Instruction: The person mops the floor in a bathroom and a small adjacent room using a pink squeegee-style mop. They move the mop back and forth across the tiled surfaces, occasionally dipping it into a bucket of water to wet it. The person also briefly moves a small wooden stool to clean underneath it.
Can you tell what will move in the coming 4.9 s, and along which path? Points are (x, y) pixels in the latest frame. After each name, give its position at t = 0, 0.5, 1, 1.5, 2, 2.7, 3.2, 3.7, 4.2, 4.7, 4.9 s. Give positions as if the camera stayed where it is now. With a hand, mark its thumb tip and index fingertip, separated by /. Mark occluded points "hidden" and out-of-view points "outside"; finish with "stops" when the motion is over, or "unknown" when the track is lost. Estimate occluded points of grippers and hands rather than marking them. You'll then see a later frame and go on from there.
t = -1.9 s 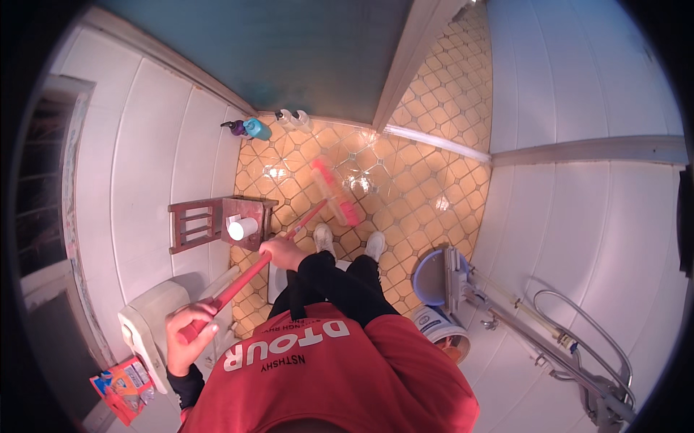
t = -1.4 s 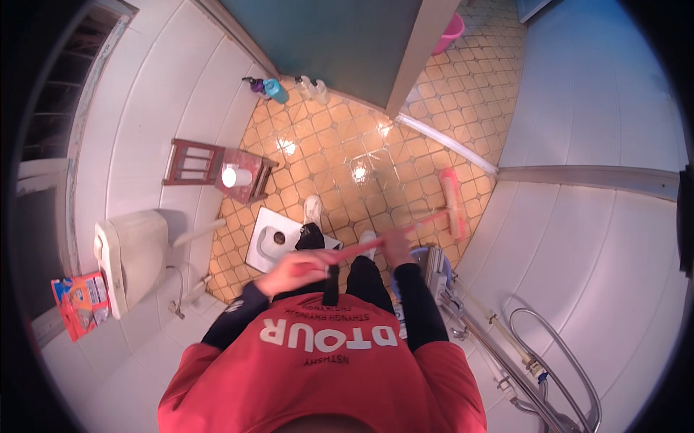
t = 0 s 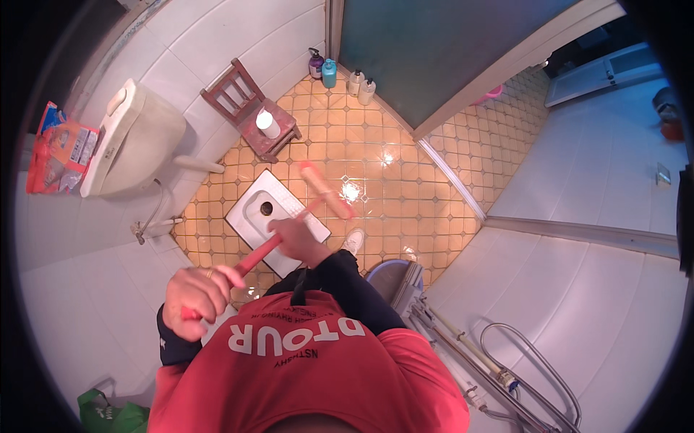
pink long-handled mop: (304, 214) (385, 231) (232, 240) (261, 231) (215, 235) (190, 261) (198, 266) (203, 268) (225, 243) (216, 253) (211, 257)
left hand: (215, 330)/(213, 318) (331, 273)/(325, 279) (185, 293)/(188, 311) (162, 297)/(179, 317) (145, 319)/(162, 332) (175, 356)/(176, 360) (158, 326)/(166, 333) (174, 316)/(179, 323) (183, 347)/(187, 347) (190, 332)/(190, 332) (187, 354)/(187, 351)
right hand: (283, 238)/(277, 232) (374, 242)/(375, 237) (230, 257)/(230, 257) (255, 253)/(254, 252) (217, 260)/(219, 260) (208, 289)/(207, 288) (206, 294)/(208, 291) (216, 294)/(217, 289) (233, 272)/(239, 264) (224, 278)/(231, 274) (219, 280)/(225, 277)

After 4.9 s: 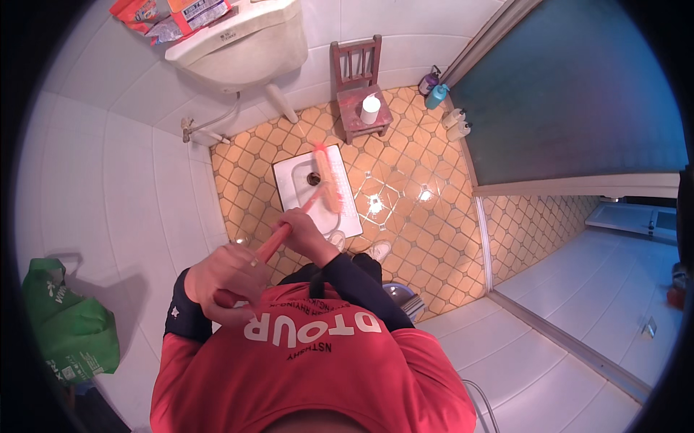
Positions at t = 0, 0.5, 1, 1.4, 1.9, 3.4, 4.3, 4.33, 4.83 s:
pink long-handled mop: (306, 207) (328, 209) (278, 173) (289, 192) (386, 206) (493, 280) (572, 216) (576, 223) (561, 249)
left hand: (250, 301)/(249, 297) (248, 249)/(253, 255) (241, 248)/(244, 255) (246, 240)/(253, 251) (303, 249)/(297, 255) (504, 263)/(504, 268) (601, 241)/(601, 243) (601, 243)/(601, 245) (555, 269)/(553, 269)
right hand: (278, 228)/(287, 229) (293, 223)/(298, 222) (261, 205)/(265, 201) (272, 218)/(276, 213) (350, 218)/(355, 216) (456, 254)/(457, 254) (535, 232)/(538, 226) (539, 234)/(542, 228) (542, 255)/(540, 252)

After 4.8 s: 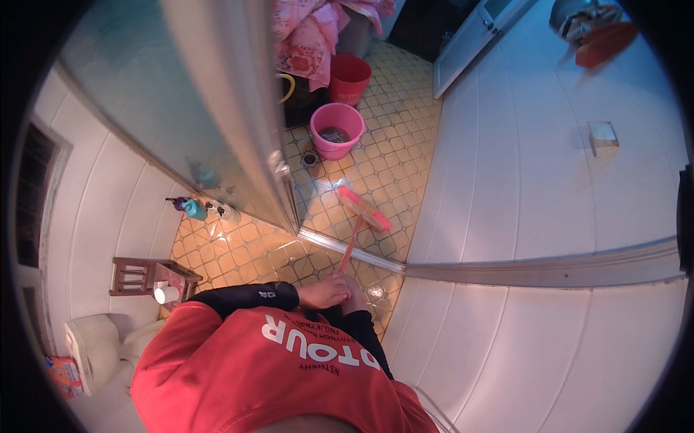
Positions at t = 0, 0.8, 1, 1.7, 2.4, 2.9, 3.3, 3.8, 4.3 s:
pink long-handled mop: (349, 249) (407, 262) (408, 248) (411, 142) (415, 111) (412, 80) (419, 101) (408, 69) (412, 90)
left hand: (344, 297)/(348, 293) (324, 255)/(321, 252) (344, 238)/(341, 236) (342, 175)/(339, 177) (346, 153)/(343, 158) (378, 117)/(377, 120) (379, 97)/(378, 100) (363, 98)/(361, 102) (342, 116)/(340, 120)
right hand: (339, 275)/(334, 274) (418, 328)/(421, 319) (422, 312)/(425, 302) (428, 179)/(428, 180) (436, 140)/(434, 144) (432, 103)/(432, 104) (443, 123)/(443, 124) (414, 88)/(414, 88) (438, 116)/(437, 114)

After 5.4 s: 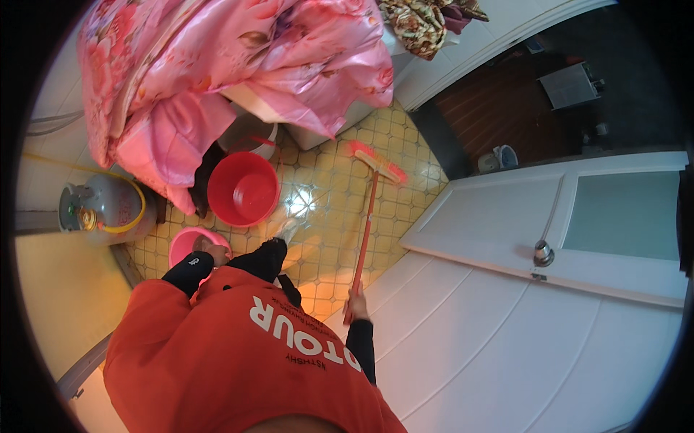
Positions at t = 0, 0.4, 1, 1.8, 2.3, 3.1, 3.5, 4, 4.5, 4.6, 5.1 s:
pink long-handled mop: (368, 224) (385, 224) (438, 172) (435, 142) (352, 156) (294, 255) (253, 366) (245, 402) (174, 373) (169, 379) (186, 416)
left hand: (229, 257)/(227, 258) (259, 204)/(257, 207) (350, 179)/(346, 180) (377, 180)/(375, 175) (340, 179)/(340, 181) (273, 349)/(272, 347) (281, 427)/(279, 425) outside (213, 403)/(208, 401) (198, 408)/(191, 406) outside
right hand: (352, 292)/(362, 283) (372, 290)/(380, 284) (429, 231)/(429, 230) (428, 177)/(426, 178) (350, 189)/(351, 171) (306, 295)/(304, 293) (284, 368)/(281, 367) (275, 394)/(275, 392) (199, 365)/(200, 363) (190, 368)/(191, 367) (217, 409)/(218, 411)

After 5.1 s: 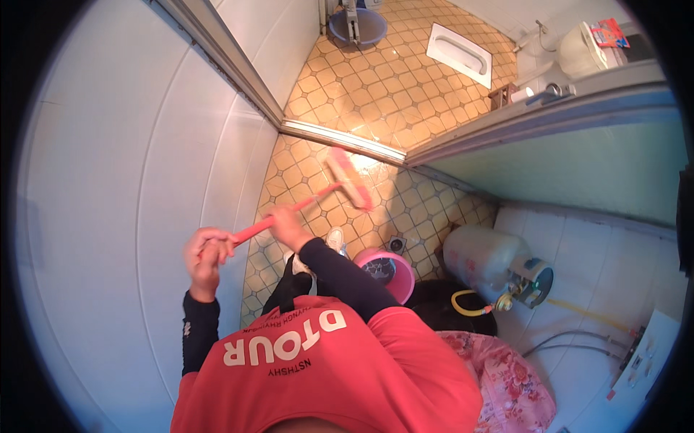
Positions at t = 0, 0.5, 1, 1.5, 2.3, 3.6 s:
pink long-handled mop: (301, 205) (290, 191) (275, 131) (361, 11) (362, 4) outside
left hand: (212, 236)/(223, 234) (187, 195)/(198, 191) (150, 145)/(156, 143) (249, 28)/(248, 33) (336, 27)/(339, 34) outside
right hand: (270, 219)/(267, 218) (265, 203)/(264, 203) (261, 155)/(257, 150) (320, 56)/(316, 45) (347, 38)/(347, 41) outside

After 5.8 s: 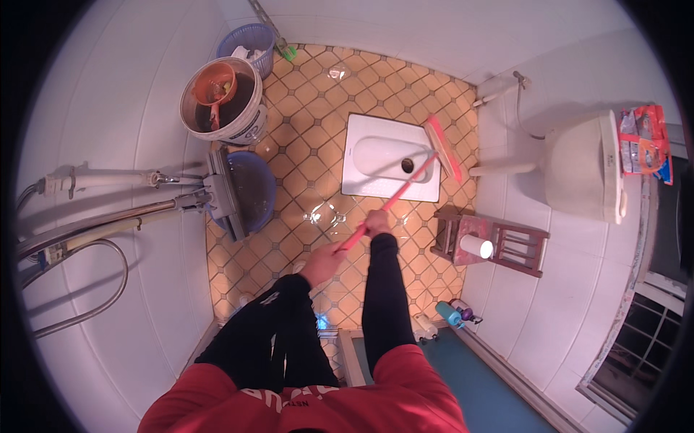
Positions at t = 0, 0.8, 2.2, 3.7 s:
pink long-handled mop: (390, 202) (249, 315) (321, 329) (252, 304)
left hand: (344, 251)/(346, 249) (186, 406)/(192, 396) (241, 390)/(246, 379) (186, 393)/(190, 381)
right hand: (358, 227)/(368, 226) (207, 354)/(207, 356) (271, 337)/(277, 336) (212, 313)/(213, 317)

